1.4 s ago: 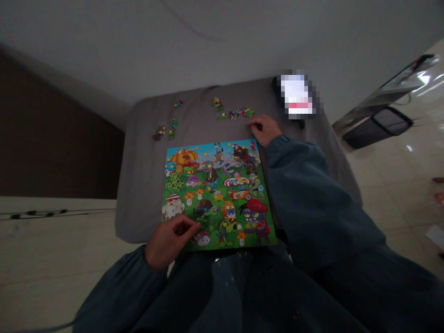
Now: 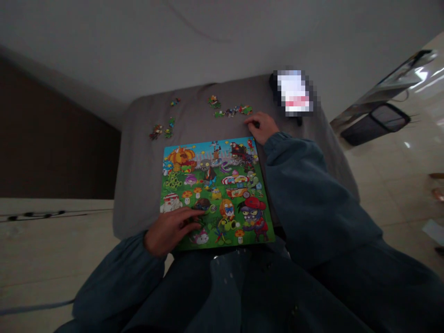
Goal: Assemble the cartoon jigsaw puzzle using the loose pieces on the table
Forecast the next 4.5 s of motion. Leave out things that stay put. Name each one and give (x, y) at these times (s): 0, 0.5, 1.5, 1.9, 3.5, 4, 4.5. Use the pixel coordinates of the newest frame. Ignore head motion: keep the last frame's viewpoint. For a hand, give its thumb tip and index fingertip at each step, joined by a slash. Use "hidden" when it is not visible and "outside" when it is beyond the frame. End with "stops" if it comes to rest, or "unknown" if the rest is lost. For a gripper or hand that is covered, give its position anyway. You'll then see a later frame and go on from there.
green grass jigsaw piece: hidden hidden hidden (187, 218) (185, 242) (187, 240) (189, 237)
left hand: (200, 223)/(205, 214) (199, 228)/(202, 219) (195, 226)/(198, 222) (191, 221)/(191, 217) (185, 243)/(188, 250) unknown
right hand: (249, 126)/(244, 125) (247, 125)/(243, 125) (249, 125)/(244, 124) (250, 126)/(244, 125) (227, 219)/(224, 221) (209, 238)/(202, 221) (207, 238)/(204, 219)

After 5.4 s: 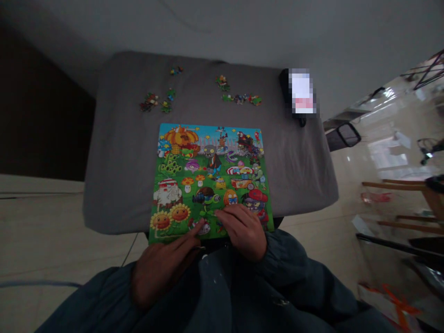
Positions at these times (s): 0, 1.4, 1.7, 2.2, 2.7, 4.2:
left hand: (194, 249)/(196, 248) (188, 250)/(192, 249) (188, 253)/(194, 252) (182, 254)/(195, 254) (187, 255)/(195, 256) (192, 249)/(193, 251)
right hand: (223, 218)/(214, 214) (213, 227)/(211, 217) (213, 225)/(211, 216) (221, 218)/(214, 214) (217, 239)/(215, 240) (218, 246)/(217, 245)

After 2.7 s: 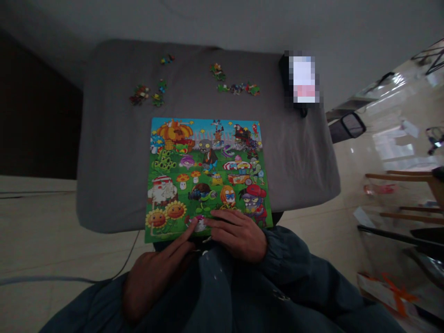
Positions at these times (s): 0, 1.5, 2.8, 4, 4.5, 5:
left hand: (184, 253)/(193, 252) (189, 247)/(190, 248) (198, 218)/(199, 206) (205, 233)/(210, 220) (203, 223)/(209, 210) (203, 228)/(211, 214)
right hand: (213, 237)/(212, 238) (215, 244)/(214, 243) (234, 212)/(230, 212) (232, 216)/(226, 214) stops

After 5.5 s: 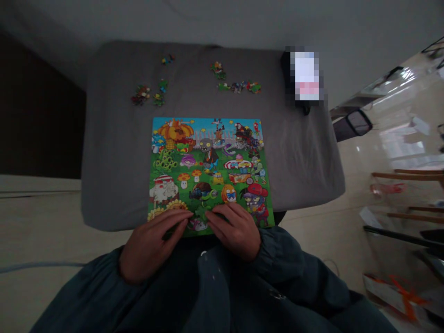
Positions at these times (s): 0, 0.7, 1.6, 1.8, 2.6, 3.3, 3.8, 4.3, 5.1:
green grass jigsaw piece: (201, 216) (198, 214) (197, 213) (198, 212) (198, 212) (199, 212) (197, 209) (194, 207) hidden
left hand: (188, 225)/(192, 216) (192, 230)/(199, 221) (187, 225)/(194, 211) (193, 227)/(197, 211) (170, 207)/(202, 193) (194, 214)/(190, 206) (188, 209)/(191, 209) (185, 206)/(191, 199) (236, 230)/(256, 214)
right hand: (211, 220)/(207, 216) (204, 225)/(200, 209) (209, 221)/(201, 212) (208, 222)/(202, 212) (203, 232)/(200, 207) (211, 225)/(205, 214) (208, 229)/(197, 215) (197, 234)/(189, 218) (252, 192)/(239, 176)

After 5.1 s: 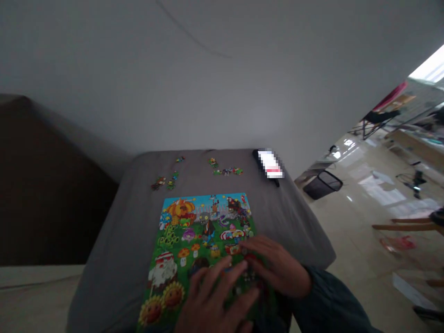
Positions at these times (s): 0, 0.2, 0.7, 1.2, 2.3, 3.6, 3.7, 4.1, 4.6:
green and yellow jigsaw piece: (215, 165) (215, 165) (215, 165) hidden (218, 211) (237, 264) (237, 264) (237, 257) (238, 256)
jigsaw piece with zombie print: (212, 162) (212, 162) (212, 162) hidden (222, 206) (237, 196) stops
left hand: (239, 314)/(255, 289) (211, 228)/(215, 215) (155, 196)/(145, 185) (154, 198)/(146, 188) (218, 213)/(216, 210) (233, 268)/(236, 266) (233, 267)/(236, 264) (236, 259)/(235, 256) (236, 255)/(235, 247)
right hand: (249, 264)/(237, 248) (238, 202)/(231, 195) (213, 167)/(216, 161) unknown

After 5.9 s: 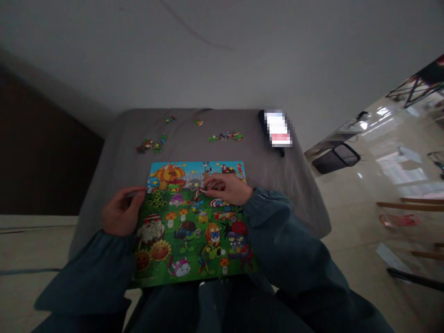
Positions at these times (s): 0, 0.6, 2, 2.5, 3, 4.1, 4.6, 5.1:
jigsaw piece with zombie print: (203, 190) (194, 189) (194, 185) (194, 192) stops
right hand: (205, 194)/(203, 189) (196, 191)/(191, 188) (203, 187)/(192, 184) (194, 201)/(195, 190) (193, 204)/(191, 192) (199, 199)/(194, 193) (200, 194)/(193, 195) (199, 201)/(193, 197)

